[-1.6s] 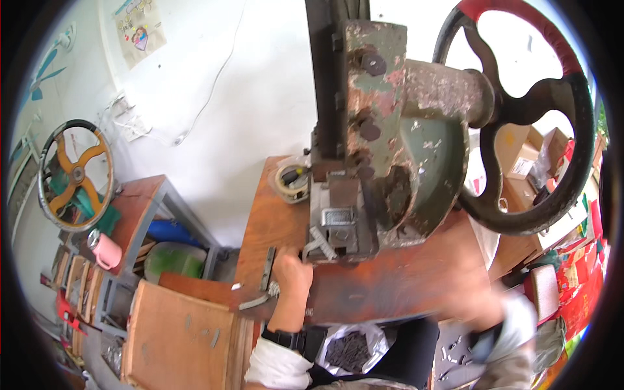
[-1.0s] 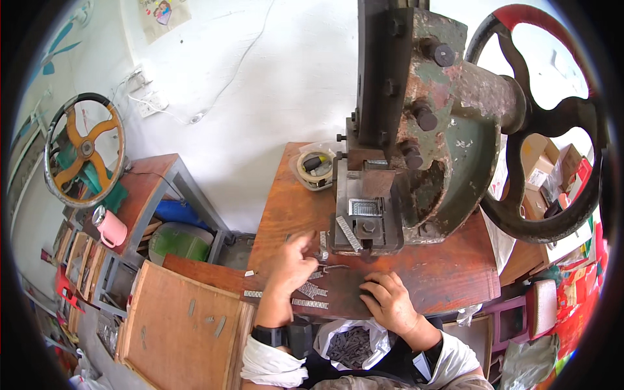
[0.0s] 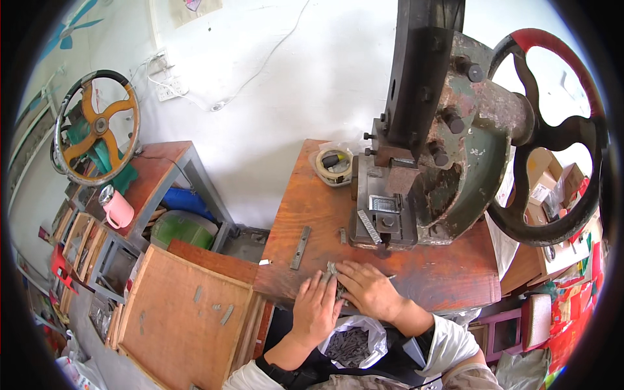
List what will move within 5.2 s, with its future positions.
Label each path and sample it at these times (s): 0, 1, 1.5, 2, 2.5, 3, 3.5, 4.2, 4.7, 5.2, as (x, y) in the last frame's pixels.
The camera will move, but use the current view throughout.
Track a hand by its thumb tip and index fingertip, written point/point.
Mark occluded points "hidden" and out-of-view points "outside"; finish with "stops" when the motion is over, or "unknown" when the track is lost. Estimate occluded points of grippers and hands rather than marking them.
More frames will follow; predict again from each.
bunch of metal watch band strips: (336, 283) (352, 289) hidden hidden hidden hidden hidden hidden hidden hidden
silver metal watch band strip: (369, 227) (369, 227) (369, 227) (373, 272) hidden hidden hidden hidden hidden hidden
thin roll of white tape: (549, 253) (549, 253) (549, 253) (549, 253) (549, 253) (549, 253) (549, 253) (549, 253) (548, 262) (443, 324)
left hand: (345, 302)/(333, 277) (342, 276)/(345, 260) (355, 276)/(356, 253) (366, 281)/(369, 268) (354, 342)/(351, 328) (260, 240)/(258, 236) (299, 178)/(304, 159) (275, 173)/(272, 180) (354, 321)/(355, 317) (433, 340)/(434, 307)
right hand: (343, 296)/(338, 271) (351, 317)/(354, 270) (392, 290)/(393, 277) (374, 280)/(380, 269) (391, 224)/(399, 193) (408, 219)/(408, 216) (375, 217)/(376, 214) (474, 301)/(474, 286) (544, 268)/(547, 267) (446, 320)/(435, 311)

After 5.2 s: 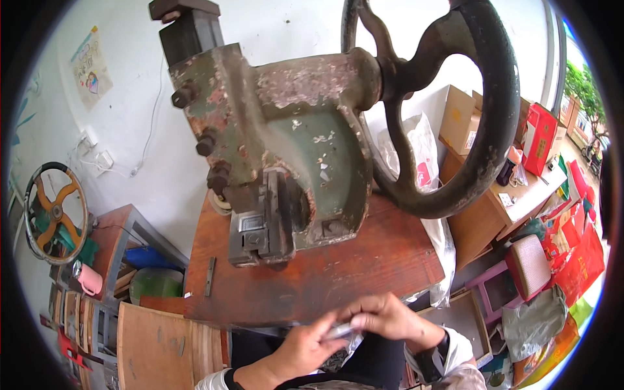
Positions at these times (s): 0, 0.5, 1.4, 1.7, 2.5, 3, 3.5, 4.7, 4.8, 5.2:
silver metal watch band strip: hidden hidden hidden hidden hidden (256, 220) (259, 290) (294, 308) (294, 308) (299, 309)
thin roll of white tape: (340, 331) (287, 340) (289, 348) (288, 331) (329, 319) (331, 318) (332, 336) (328, 332) (331, 327) (335, 322)
left hand: (348, 346)/(340, 311) (292, 338)/(293, 324) (292, 340)/(297, 328) (286, 325)/(292, 311) (271, 226)/(265, 213) (256, 221)/(251, 217) (249, 289)/(250, 283) (287, 311)/(279, 309) stops
right hand: (352, 325)/(340, 316) (312, 345)/(293, 327) (333, 338)/(330, 320) (320, 342)/(310, 321) (353, 309)/(341, 307) (354, 310)/(342, 306) (358, 321)/(345, 323) (312, 321)/(320, 326) (315, 316)/(326, 323) (319, 312)/(333, 319)

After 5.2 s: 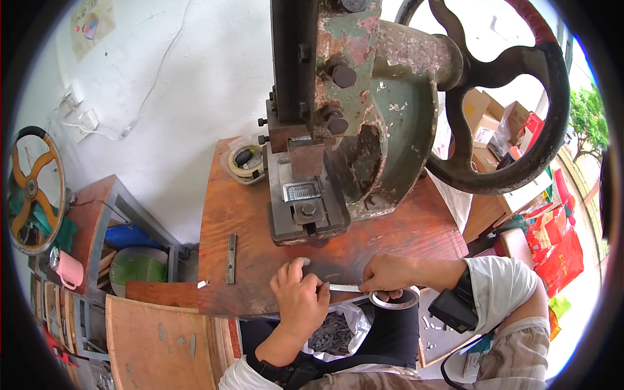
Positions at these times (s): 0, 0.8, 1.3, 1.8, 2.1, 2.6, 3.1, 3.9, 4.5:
silver metal watch band strip: (341, 288) (342, 290) (342, 291) (346, 293) (347, 295) (365, 300) (373, 301) (372, 302) (360, 314)
thin roll of white tape: (394, 296) (393, 298) (389, 310) (391, 312) (394, 311) hidden hidden hidden (480, 301)
left hand: (327, 288)/(318, 288) (326, 288)/(318, 288) (325, 286)/(318, 284) (333, 293)/(337, 286) (339, 298)/(340, 289) (355, 308)/(360, 300) (363, 310)/(364, 305) (363, 313)/(364, 310) (363, 306)/(359, 308)
right hand: (361, 289)/(373, 295) (362, 291)/(374, 299) (363, 296)/(371, 304) (359, 297)/(369, 303) (360, 296)/(367, 298) (379, 305)/(384, 289) (387, 308)/(390, 292) (385, 306)/(388, 291) (389, 331)/(382, 320)

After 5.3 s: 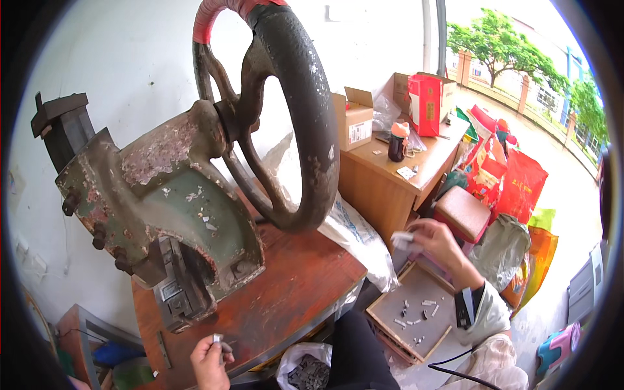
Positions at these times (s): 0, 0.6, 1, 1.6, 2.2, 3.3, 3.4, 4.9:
silver metal watch band strip: (218, 346) (233, 344) (230, 338) (238, 350) (239, 359) (237, 352) stops
thin roll of white tape: (404, 241) (403, 202) (402, 182) stops
left hand: (215, 343)/(220, 338) (228, 340)/(232, 332) (229, 335)/(231, 332) (228, 349)/(235, 345) (227, 354)/(233, 351) (230, 350)/(223, 345) (231, 351)/(225, 346) (240, 355)/(247, 350)
right hand: (411, 235)/(408, 227) (410, 181)/(410, 172) (259, 358)/(242, 343) (247, 350)/(241, 345) (258, 365)/(244, 362) (249, 357)/(243, 355) (249, 356)/(244, 355) (234, 343)/(221, 335)

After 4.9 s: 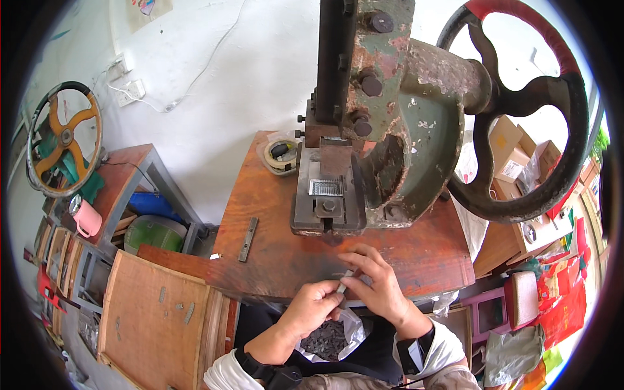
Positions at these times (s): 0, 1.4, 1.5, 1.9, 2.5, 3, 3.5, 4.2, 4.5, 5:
silver metal watch band strip: (344, 283) (337, 290) (336, 290) (327, 290) (327, 292) (326, 292) (326, 293) (326, 292) stops
left hand: (340, 291)/(347, 290) (322, 294)/(330, 294) (322, 292)/(329, 296) (321, 284)/(326, 296) (324, 288)/(324, 300) (323, 287)/(326, 298) (323, 287)/(326, 297) (322, 285)/(325, 296) (323, 285)/(326, 296) (318, 280)/(321, 291)
right hand: (350, 277)/(346, 263) (349, 279)/(349, 274) (349, 280)/(348, 274) (336, 296)/(334, 288) (335, 294)/(334, 288) (335, 294)/(334, 288) (335, 294)/(334, 288) (334, 294)/(333, 288) (331, 293)/(330, 288) (334, 286)/(329, 280)

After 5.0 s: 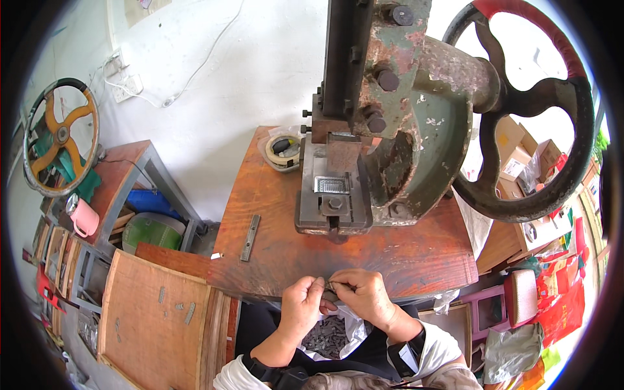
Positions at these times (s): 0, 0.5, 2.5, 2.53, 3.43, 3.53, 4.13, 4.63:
silver metal watch band strip: (328, 287) (333, 280) (352, 297) (352, 296) (334, 284) (331, 285) (327, 286) (325, 285)
left hand: (321, 279)/(325, 290) (316, 278)/(322, 287) (346, 303)/(350, 301) (346, 302)/(350, 300) (338, 290)/(333, 286) (337, 290)/(332, 287) (332, 293)/(327, 293) (331, 291)/(326, 293)
right hand: (338, 285)/(333, 279) (351, 273)/(348, 270) (365, 290)/(349, 273) (365, 289)/(349, 273) (341, 284)/(342, 276) (338, 285)/(337, 277) (332, 288)/(329, 284) (330, 286)/(326, 282)

